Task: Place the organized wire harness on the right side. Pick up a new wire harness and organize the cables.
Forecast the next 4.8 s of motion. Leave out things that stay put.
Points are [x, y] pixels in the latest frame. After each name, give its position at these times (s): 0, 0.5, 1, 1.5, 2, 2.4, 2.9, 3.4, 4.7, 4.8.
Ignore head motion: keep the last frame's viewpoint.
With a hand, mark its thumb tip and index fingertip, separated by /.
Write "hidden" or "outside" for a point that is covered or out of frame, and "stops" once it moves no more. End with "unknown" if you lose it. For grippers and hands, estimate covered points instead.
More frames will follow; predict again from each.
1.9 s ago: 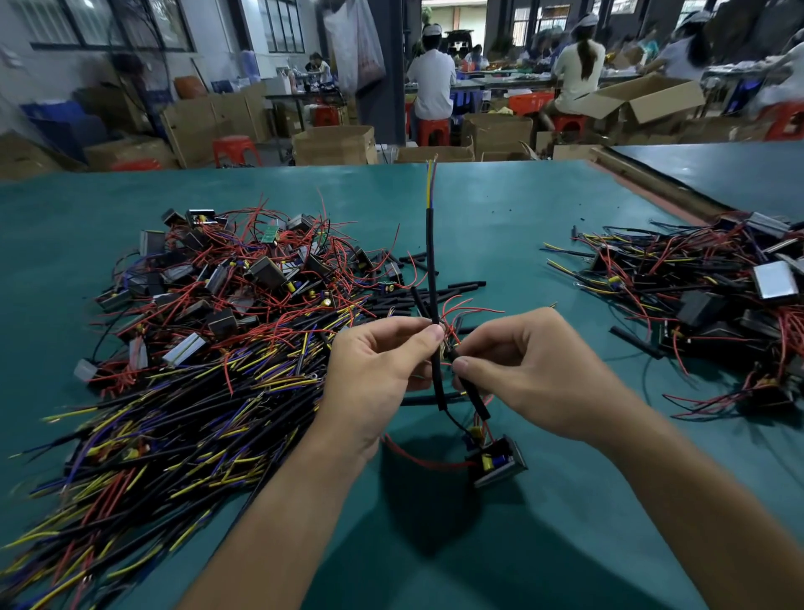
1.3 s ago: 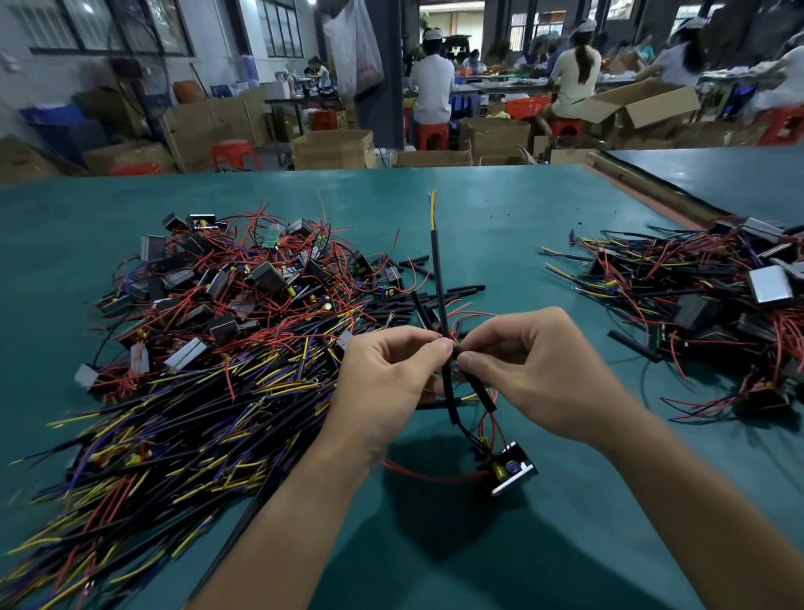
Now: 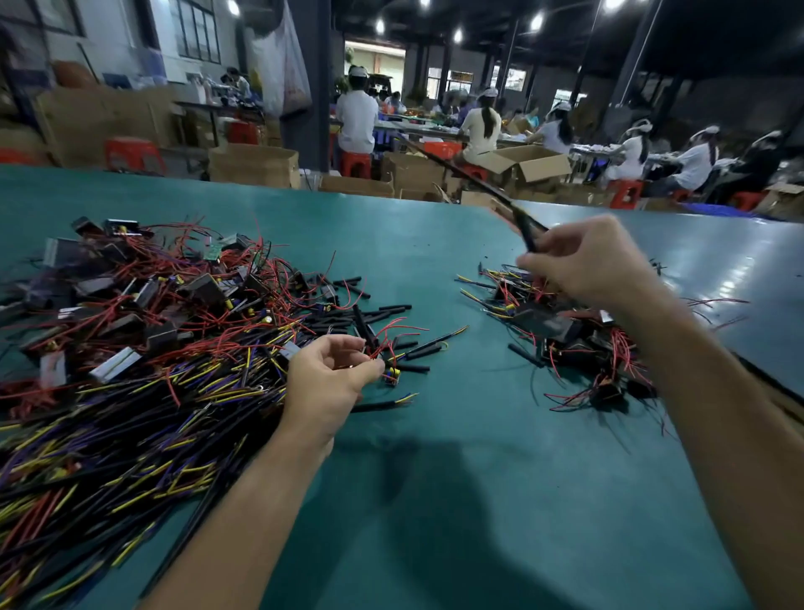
wire harness with metal module and long black cable: [543, 283] [565, 319] [578, 304] stops
black module harness with red wires: [391, 371] [391, 371] [391, 371] [382, 363] [384, 360] [387, 360] [386, 367] [413, 356] [389, 395] [394, 407]
left hand: [381, 365]/[365, 347] [363, 394]/[376, 361] [357, 399]/[382, 380] [363, 382]/[363, 357] [361, 385]/[344, 344] [361, 384]/[362, 366] [357, 386]/[354, 397] [345, 360]/[343, 385] [399, 394]/[401, 372] [401, 403]/[404, 366]
right hand: [514, 261]/[529, 269] [557, 302]/[567, 290] [433, 328]/[424, 307] [375, 343]/[375, 349] [394, 323]/[391, 333] [379, 331]/[376, 340] [367, 342]/[367, 351] [423, 324]/[426, 341] [401, 330]/[399, 345] [420, 332]/[413, 337]

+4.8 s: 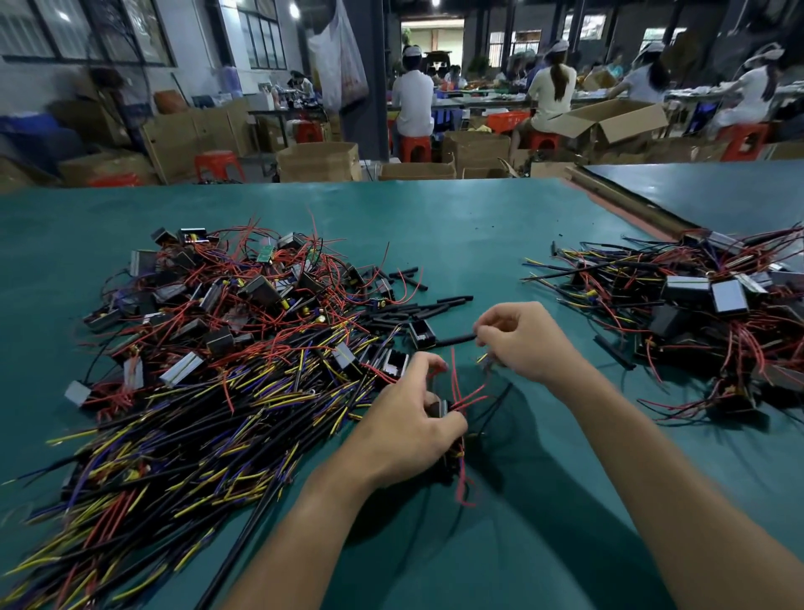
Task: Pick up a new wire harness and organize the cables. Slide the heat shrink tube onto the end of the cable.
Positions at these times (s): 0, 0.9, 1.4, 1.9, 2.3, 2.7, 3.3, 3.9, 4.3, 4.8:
black module harness with red wires: [450, 421] [424, 414] [436, 410] [459, 432] [526, 438] [504, 441] [520, 407] [484, 438] [478, 440] [471, 452]
black heat shrink tube: hidden [469, 387] [460, 307] [516, 367] [566, 344] [559, 349] [590, 323] [534, 364] [508, 334] [491, 336]
left hand: [460, 413]/[462, 371] [429, 362]/[419, 358] [419, 379]/[415, 362] [437, 397]/[423, 397] [438, 401]/[436, 405] [401, 392]/[405, 396] [459, 405]/[393, 441] [480, 407]/[483, 385] [475, 380]/[479, 390] [478, 382]/[489, 395]
right hand: [481, 329]/[474, 335] [462, 348]/[455, 342] [465, 318]/[456, 316] [500, 403]/[470, 407] [512, 365]/[513, 388] [504, 372]/[502, 389] [530, 337]/[526, 350] [477, 378]/[466, 381] [496, 351]/[488, 345] [484, 345]/[472, 339]

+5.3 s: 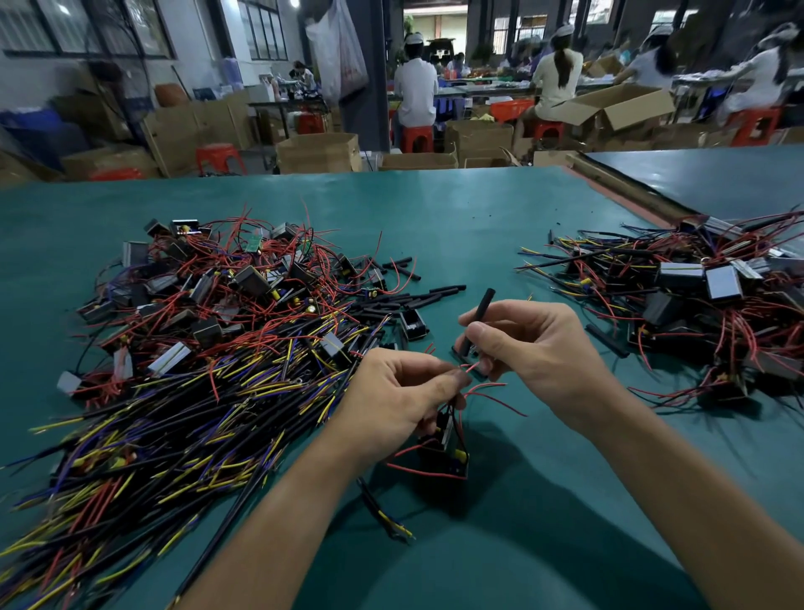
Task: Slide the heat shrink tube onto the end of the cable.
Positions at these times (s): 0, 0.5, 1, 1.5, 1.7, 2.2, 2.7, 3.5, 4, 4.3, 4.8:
black module harness with red wires: [446, 440] [445, 443] [444, 444] [443, 446] [447, 442] [443, 445] [448, 443] [448, 438] [442, 405] [445, 427] [450, 430]
black heat shrink tube: [477, 321] [472, 326] [470, 333] [457, 354] [464, 344] [444, 385] [456, 394] [437, 388] [453, 361] [457, 374] [467, 383]
black heat shrink tube: hidden hidden hidden hidden hidden [461, 357] [461, 357] [498, 304] [483, 335] [475, 339] [474, 326]
left hand: [464, 375]/[470, 391] [465, 382]/[466, 396] [459, 393]/[456, 387] [449, 402]/[447, 375] [454, 398]/[451, 384] [457, 387]/[456, 376] [463, 402]/[460, 404] [436, 453]/[430, 408] [432, 356]/[451, 363] [446, 371]/[454, 371] [450, 373]/[469, 381]
right hand: [469, 331]/[460, 329] [462, 334]/[461, 344] [460, 340]/[469, 361] [447, 376]/[456, 379] [449, 368]/[454, 371] [446, 416]/[456, 421] [466, 349]/[469, 358] [510, 317]/[498, 315] [485, 358]/[472, 348] [470, 359]/[468, 344] [467, 335]/[467, 339]

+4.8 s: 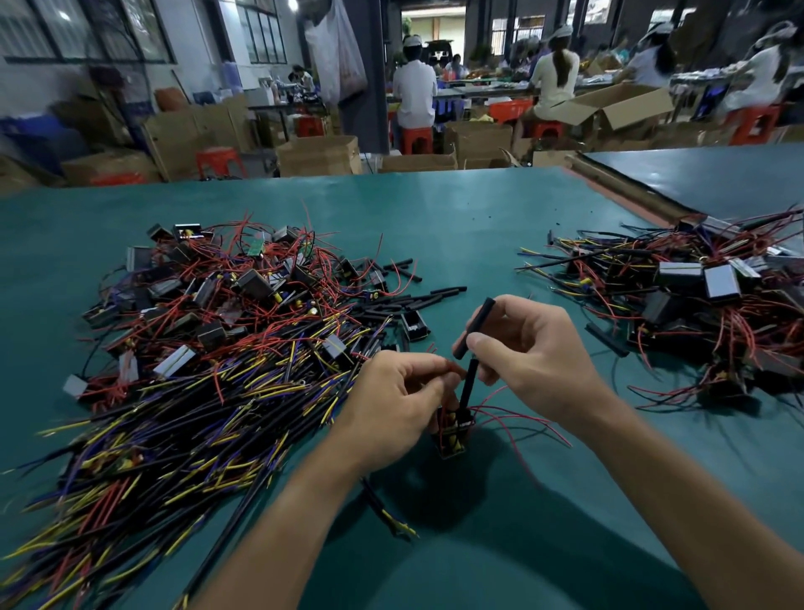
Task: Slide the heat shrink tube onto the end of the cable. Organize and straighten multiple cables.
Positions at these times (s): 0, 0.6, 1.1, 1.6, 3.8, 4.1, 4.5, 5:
black heat shrink tube: [475, 327] [469, 332] [458, 366] [443, 380] hidden [432, 377] [438, 374] [441, 378]
black sleeved cable with yellow and purple wires: hidden hidden hidden hidden hidden [379, 247] [506, 311] [493, 315]
left hand: [452, 374]/[470, 382] [456, 377]/[466, 390] [466, 415]/[459, 369] [469, 404]/[458, 401] unknown
right hand: [468, 335]/[468, 340] [462, 343]/[462, 346] [455, 378]/[461, 384] [451, 364]/[444, 363] [276, 407]/[265, 411] [369, 233]/[368, 196] [509, 292]/[495, 281] [499, 296]/[490, 292]

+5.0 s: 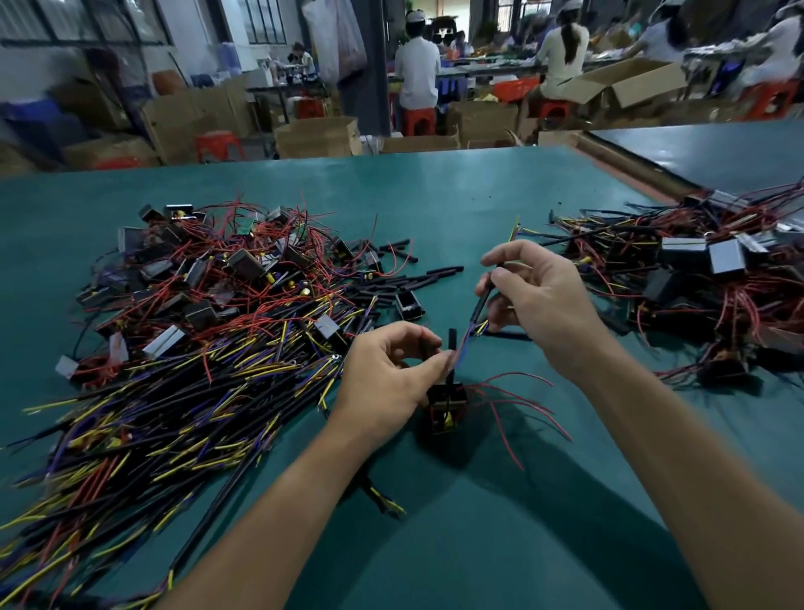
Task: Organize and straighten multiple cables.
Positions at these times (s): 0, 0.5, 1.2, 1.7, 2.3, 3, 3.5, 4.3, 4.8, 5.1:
black sleeved cable with yellow and purple wires: [487, 292] [486, 298] [483, 272] [487, 265] [512, 277] [489, 280] [489, 273] [489, 278] [501, 238] [508, 238]
left hand: [453, 355]/[443, 351] [463, 384]/[453, 378] [454, 361]/[441, 363] [458, 358]/[442, 362] [456, 361]/[445, 363] [457, 364]/[448, 367] [449, 359]/[444, 361] [457, 363]/[447, 365] [435, 342]/[446, 333] [436, 336]/[440, 329]
right hand: [495, 272]/[484, 267] [488, 277]/[478, 271] [477, 286]/[495, 260] [446, 352]/[457, 348] [464, 337]/[469, 346] [462, 345]/[489, 363] [468, 338]/[469, 353] [466, 347]/[470, 360] [462, 302]/[464, 314] [457, 301]/[461, 313]

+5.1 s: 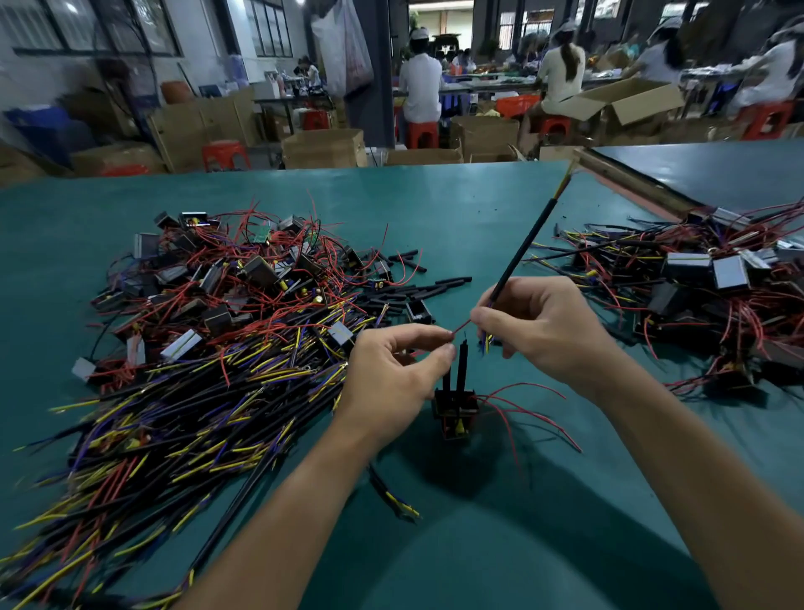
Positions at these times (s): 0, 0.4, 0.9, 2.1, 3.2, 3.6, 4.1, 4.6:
black sleeved cable with yellow and purple wires: [523, 250] [527, 256] [550, 260] [528, 259] [529, 256] [528, 258] [535, 293] [533, 257]
left hand: [450, 344]/[455, 337] [449, 351]/[459, 335] [453, 348]/[457, 347] [456, 353]/[455, 356] [467, 365]/[465, 355] [462, 357]/[466, 357] [454, 364]/[464, 368] [450, 345]/[452, 351]
right hand: [472, 310]/[476, 322] [464, 328]/[480, 334] [463, 340]/[467, 348] [468, 341]/[466, 352] [464, 341]/[472, 352] [466, 341]/[471, 355] [460, 347]/[455, 357] [467, 330]/[473, 344]

